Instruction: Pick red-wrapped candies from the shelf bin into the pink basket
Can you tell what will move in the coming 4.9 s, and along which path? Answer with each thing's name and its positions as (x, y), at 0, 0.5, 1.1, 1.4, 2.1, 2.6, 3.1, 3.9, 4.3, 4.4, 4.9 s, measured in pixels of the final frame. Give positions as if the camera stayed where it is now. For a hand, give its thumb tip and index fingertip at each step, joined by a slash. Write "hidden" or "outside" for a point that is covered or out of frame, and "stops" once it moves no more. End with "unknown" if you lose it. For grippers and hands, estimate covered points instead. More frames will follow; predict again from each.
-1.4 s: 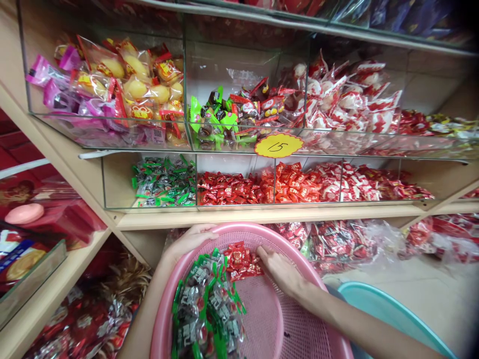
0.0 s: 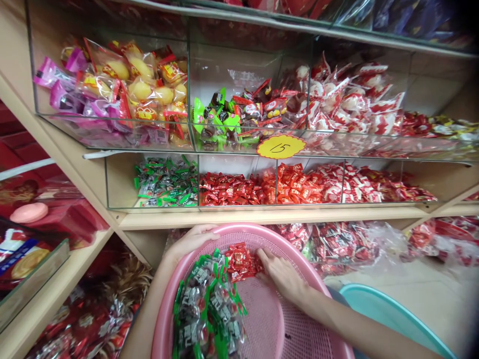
red-wrapped candy: hidden hidden hidden (243, 191) (245, 200) (249, 238) (250, 240) (258, 238) (256, 252) stops
left hand: (223, 236)/(228, 230) (220, 240)/(226, 240) stops
right hand: (268, 270)/(258, 255) (272, 270)/(257, 255) (251, 197)/(249, 195) (239, 193)/(241, 182) (252, 194)/(250, 197) (257, 234)/(256, 236) (258, 244)/(255, 233) (260, 246)/(262, 224) (261, 257)/(253, 246) stops

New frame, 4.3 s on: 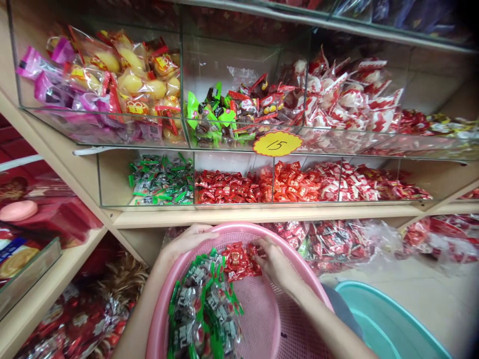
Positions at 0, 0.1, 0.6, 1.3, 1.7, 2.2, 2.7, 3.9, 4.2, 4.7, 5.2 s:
red-wrapped candy: hidden hidden hidden hidden hidden hidden (248, 186) hidden (254, 252) hidden hidden
right hand: (257, 255)/(250, 244) (258, 255)/(250, 242) (258, 256)/(247, 244) (261, 257)/(245, 245) (255, 192)/(250, 191) (254, 187)/(250, 187) (251, 187)/(248, 187) unknown

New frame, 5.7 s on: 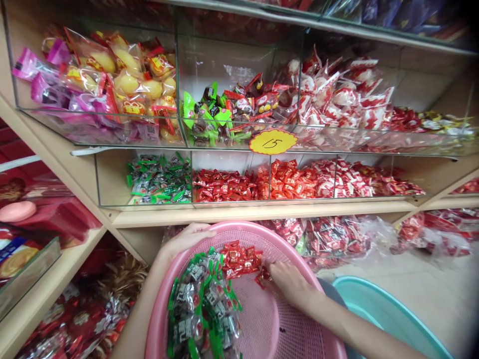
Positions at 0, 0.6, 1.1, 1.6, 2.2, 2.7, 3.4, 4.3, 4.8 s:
red-wrapped candy: hidden hidden hidden hidden hidden (237, 186) (239, 224) (244, 243) (248, 246)
right hand: (270, 279)/(271, 276) (266, 290)/(265, 284) (259, 254)/(259, 254) (251, 251)/(252, 250) (242, 194)/(241, 193) (241, 190)/(239, 190) (250, 221)/(252, 223) (246, 236)/(247, 238) (249, 231)/(245, 233)

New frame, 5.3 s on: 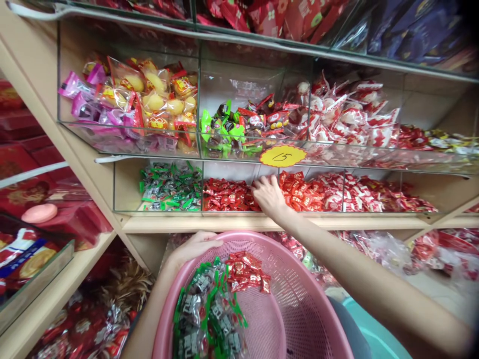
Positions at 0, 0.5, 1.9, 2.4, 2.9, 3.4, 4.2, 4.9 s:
red-wrapped candy: hidden (253, 186) (240, 247) (235, 256) (232, 257) (235, 259) hidden hidden
red-wrapped candy: hidden hidden hidden hidden hidden hidden (234, 192) (251, 227)
right hand: (257, 192)/(255, 195) (255, 191)/(253, 198) (247, 252)/(246, 249) (242, 258)/(238, 253) (235, 253)/(235, 254) (237, 244)/(235, 242) (230, 189)/(234, 196) (263, 228)/(261, 229)

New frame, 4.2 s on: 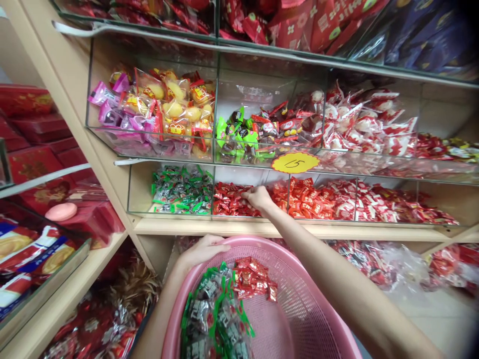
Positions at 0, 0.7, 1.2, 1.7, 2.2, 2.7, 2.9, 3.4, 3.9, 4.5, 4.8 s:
red-wrapped candy: (244, 196) (262, 232) (260, 237) (260, 239) (263, 251) (278, 278) (275, 275) (274, 275) hidden hidden hidden
right hand: (239, 193)/(243, 200) (275, 234)/(272, 235) (269, 252)/(266, 247) (269, 250)/(269, 248) (273, 247)/(270, 246) (286, 272)/(277, 275) (285, 275)/(275, 276) (287, 275)/(273, 271) (275, 221)/(273, 223) (253, 213)/(252, 206) (254, 204)/(253, 199)

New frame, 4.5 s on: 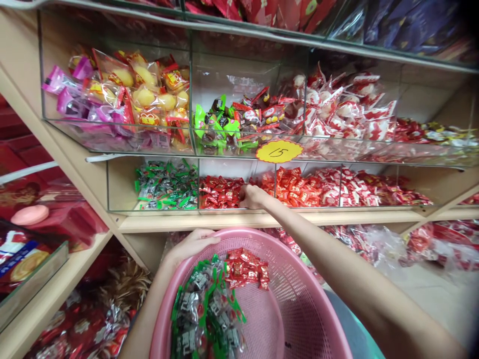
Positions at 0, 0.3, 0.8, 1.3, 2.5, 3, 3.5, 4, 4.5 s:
red-wrapped candy: (242, 195) (243, 190) (241, 222) (264, 243) hidden (265, 262) hidden hidden hidden
red-wrapped candy: hidden hidden hidden hidden hidden hidden hidden (249, 189) (251, 211)
right hand: (241, 206)/(241, 199) (241, 197)/(241, 192) (247, 231)/(236, 212) (270, 251)/(264, 239) unknown

